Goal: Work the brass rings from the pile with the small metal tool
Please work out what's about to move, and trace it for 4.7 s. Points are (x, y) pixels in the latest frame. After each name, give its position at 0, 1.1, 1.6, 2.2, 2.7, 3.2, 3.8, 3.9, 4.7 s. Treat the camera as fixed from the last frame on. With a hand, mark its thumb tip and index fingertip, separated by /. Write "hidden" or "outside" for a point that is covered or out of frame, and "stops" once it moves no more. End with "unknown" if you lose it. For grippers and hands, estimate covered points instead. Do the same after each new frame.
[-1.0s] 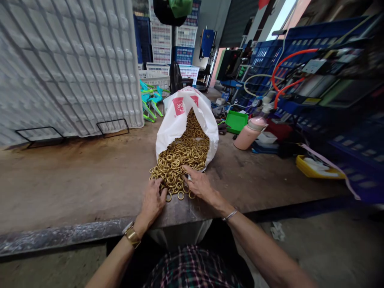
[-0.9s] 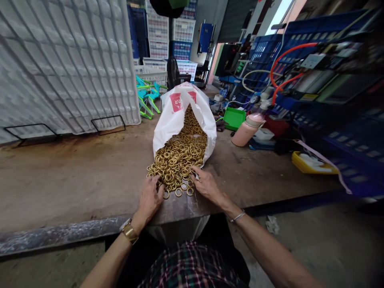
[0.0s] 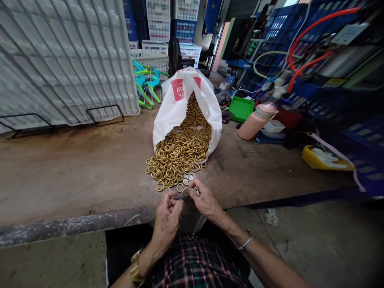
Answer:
small metal snips: (196, 190) (189, 195) (181, 202) (180, 205) (179, 199) (168, 191) (174, 199) (178, 194) (179, 192)
small bunch of brass rings: (185, 193) (177, 199) (176, 199) (175, 200) (182, 213) (153, 207) (165, 198) stops
brass ring: (180, 188) (180, 188) (180, 188) (180, 188) (180, 188) (174, 192) (167, 197) stops
left hand: (182, 199)/(179, 195) (175, 200)/(179, 205) (176, 200)/(177, 206) (177, 203)/(175, 211) (180, 217)/(182, 226) (153, 204)/(154, 200) (167, 198)/(167, 204) (165, 199)/(166, 206) (169, 202)/(171, 206)
right hand: (189, 189)/(189, 190) (179, 192)/(178, 199) (183, 203)/(178, 205) (183, 205)/(177, 205) (182, 205)/(178, 202) (172, 192)/(171, 188) (170, 199)/(168, 199) (170, 193)/(169, 197) (168, 195)/(172, 202)

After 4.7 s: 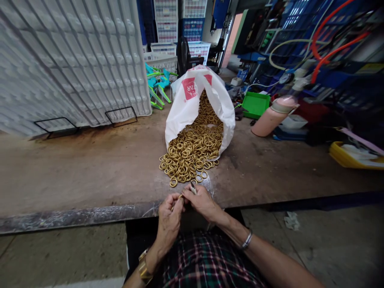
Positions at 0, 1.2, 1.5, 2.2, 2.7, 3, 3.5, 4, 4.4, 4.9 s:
small metal snips: (193, 188) (185, 198) (185, 199) (195, 184) (198, 187) (196, 193) (194, 196) (192, 193) (193, 192) (186, 199)
small bunch of brass rings: (181, 196) (179, 195) (179, 195) (175, 211) (175, 210) (173, 210) (175, 211) (178, 208) stops
brass ring: (194, 182) (194, 182) (194, 182) (193, 182) (190, 189) (183, 192) (181, 195) stops
left hand: (184, 197)/(185, 201) (176, 195)/(180, 203) (179, 196)/(181, 204) (178, 195)/(180, 197) (178, 193)/(175, 200) (177, 195)/(177, 194) (177, 193)/(180, 196) (180, 195)/(180, 200) stops
right hand: (183, 190)/(186, 198) (186, 200)/(182, 200) (189, 202)/(184, 200) (196, 186)/(195, 180) (193, 186)/(192, 186) (188, 190)/(188, 191) (185, 194)/(184, 195) (183, 193)/(184, 195) (185, 190)/(182, 194) (189, 203)/(184, 201)

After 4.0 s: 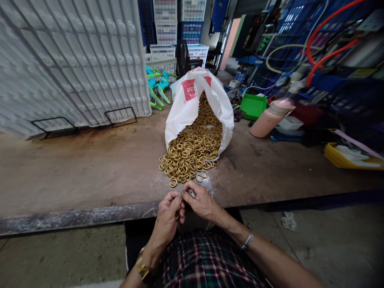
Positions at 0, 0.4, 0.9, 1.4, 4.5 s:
small metal snips: (192, 193) (193, 192) (186, 199) (185, 200) (196, 192)
right hand: (183, 193)/(184, 195) (185, 190)/(183, 194) (189, 203)/(184, 201) (190, 203)/(184, 200) (186, 195)/(184, 203)

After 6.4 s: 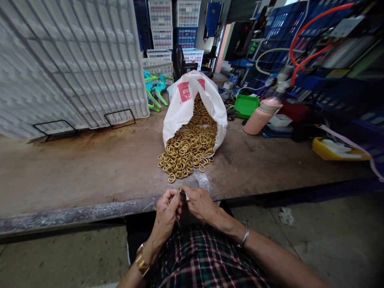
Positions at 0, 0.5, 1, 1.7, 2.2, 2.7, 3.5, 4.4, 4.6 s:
small metal snips: (184, 196) (197, 181) (204, 167) (190, 176) (189, 179) (189, 179) (188, 181) (188, 190) (184, 194)
small bunch of brass rings: (179, 202) (188, 205) (176, 204) (179, 191) (178, 190) (179, 192) (178, 200) stops
left hand: (179, 194)/(181, 200) (189, 199)/(188, 207) (180, 192)/(180, 191) (180, 183)/(178, 183) (179, 182)/(179, 184) (180, 186)/(181, 191) (180, 189)/(182, 195) (178, 190)/(179, 198) (179, 190)/(179, 198)
right hand: (188, 199)/(183, 196) (201, 185)/(196, 180) (203, 169)/(204, 165) (183, 181)/(184, 181) (181, 182)/(183, 184) (180, 180)/(181, 183) (180, 181)/(183, 189) (185, 190)/(182, 193) (189, 197)/(182, 195)

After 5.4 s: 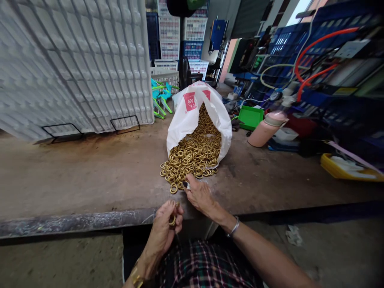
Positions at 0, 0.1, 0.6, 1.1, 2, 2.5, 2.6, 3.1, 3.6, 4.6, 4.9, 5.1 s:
small metal snips: (187, 186) (185, 184) (193, 177) (199, 180) (193, 183) (193, 183) (194, 183) (185, 193) (192, 186) (186, 192) (189, 187) (191, 188)
small bunch of brass rings: (173, 219) (172, 220) (172, 216) (182, 192) (181, 199) (180, 202) (180, 202) (181, 201) (178, 208) (174, 210) (175, 204) (176, 204)
left hand: (175, 201)/(178, 210) (175, 201)/(177, 210) (176, 200)/(175, 203) (184, 181)/(182, 180) (184, 185)/(184, 189) (183, 188)/(183, 193) (183, 188)/(182, 193) (182, 188)/(182, 194) (181, 192)/(181, 198) stops
right hand: (188, 186)/(185, 181) (186, 185)/(184, 180) (190, 176)/(187, 175) (189, 178)/(187, 181) (185, 180)/(184, 185) (185, 180)/(184, 187) (187, 180)/(184, 186) (189, 195)/(184, 193) (189, 186)/(186, 189) (179, 190)/(177, 193) (179, 186)/(180, 193) (181, 186)/(182, 192)

